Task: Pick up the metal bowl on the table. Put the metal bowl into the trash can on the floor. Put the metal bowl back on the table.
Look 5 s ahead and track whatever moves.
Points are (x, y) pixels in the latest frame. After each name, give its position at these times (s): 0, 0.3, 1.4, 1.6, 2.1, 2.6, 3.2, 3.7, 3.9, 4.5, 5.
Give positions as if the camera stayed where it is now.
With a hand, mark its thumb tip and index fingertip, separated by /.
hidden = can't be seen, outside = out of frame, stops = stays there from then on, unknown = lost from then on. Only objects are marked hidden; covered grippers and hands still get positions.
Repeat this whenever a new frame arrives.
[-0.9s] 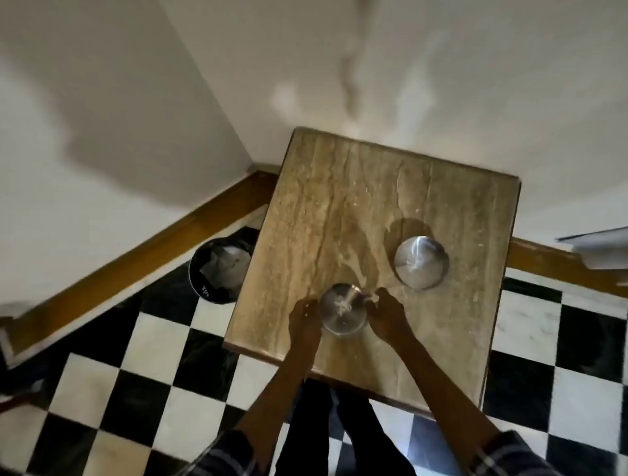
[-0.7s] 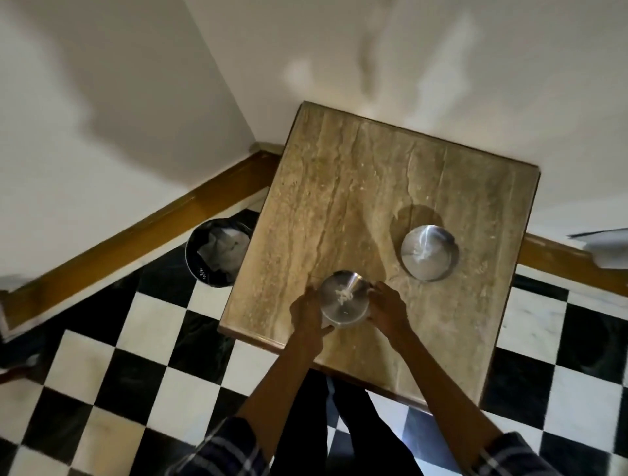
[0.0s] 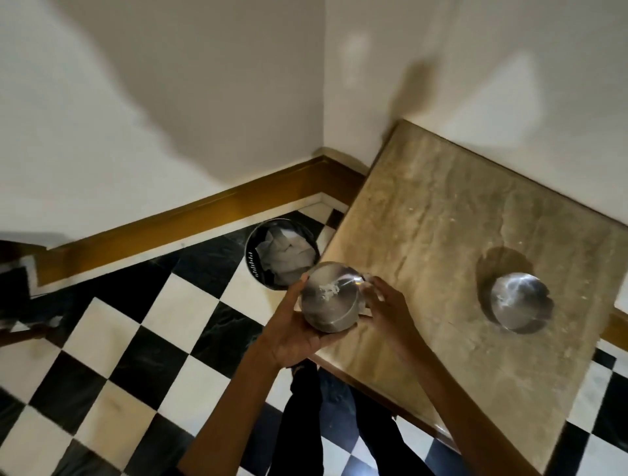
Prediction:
small round steel bowl: (333, 296) (278, 253) (277, 242) (281, 242) (274, 242) (276, 247) (278, 242) (311, 245) (369, 253) (459, 220) (465, 217)
left hand: (312, 279)/(341, 297) (265, 254)/(279, 253) (282, 255)/(259, 222) (286, 257)/(263, 224) (277, 243)/(256, 213) (283, 264)/(258, 226) (286, 264)/(261, 224) (277, 228)/(310, 237) (338, 241)/(346, 241) (451, 189)/(441, 202) (462, 239)/(452, 245)
right hand: (361, 284)/(352, 277) (300, 232)/(286, 239) (251, 276)/(259, 237) (254, 283)/(262, 244) (251, 282)/(260, 241) (249, 277)/(260, 238) (252, 279)/(261, 240) (335, 237)/(332, 226) (397, 251)/(400, 240) (478, 239)/(474, 223) (548, 280)/(542, 267)

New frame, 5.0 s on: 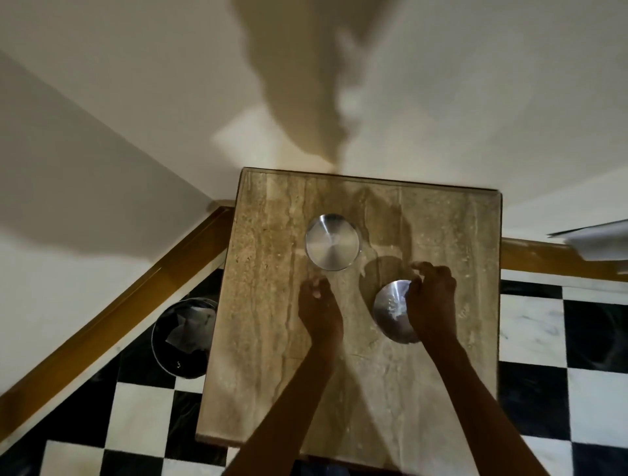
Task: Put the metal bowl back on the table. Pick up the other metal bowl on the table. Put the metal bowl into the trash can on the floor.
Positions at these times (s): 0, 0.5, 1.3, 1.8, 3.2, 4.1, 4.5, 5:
small round steel bowl: (400, 311) (391, 313) (170, 355) (177, 333) (174, 340) (163, 343) (178, 341) (333, 336)
left hand: (324, 277)/(325, 281) (375, 310)/(386, 326) (124, 367)/(167, 354) (176, 364)/(148, 324) (183, 360)/(148, 330) (148, 358)/(158, 337) (127, 351)/(156, 341) (302, 346)/(303, 336)
right hand: (419, 284)/(413, 269) (408, 301)/(410, 292) (175, 335)/(166, 351) (150, 317)/(170, 312) (131, 401)/(141, 345) (148, 345)/(156, 321) (184, 330)/(177, 319) (359, 328)/(355, 316)

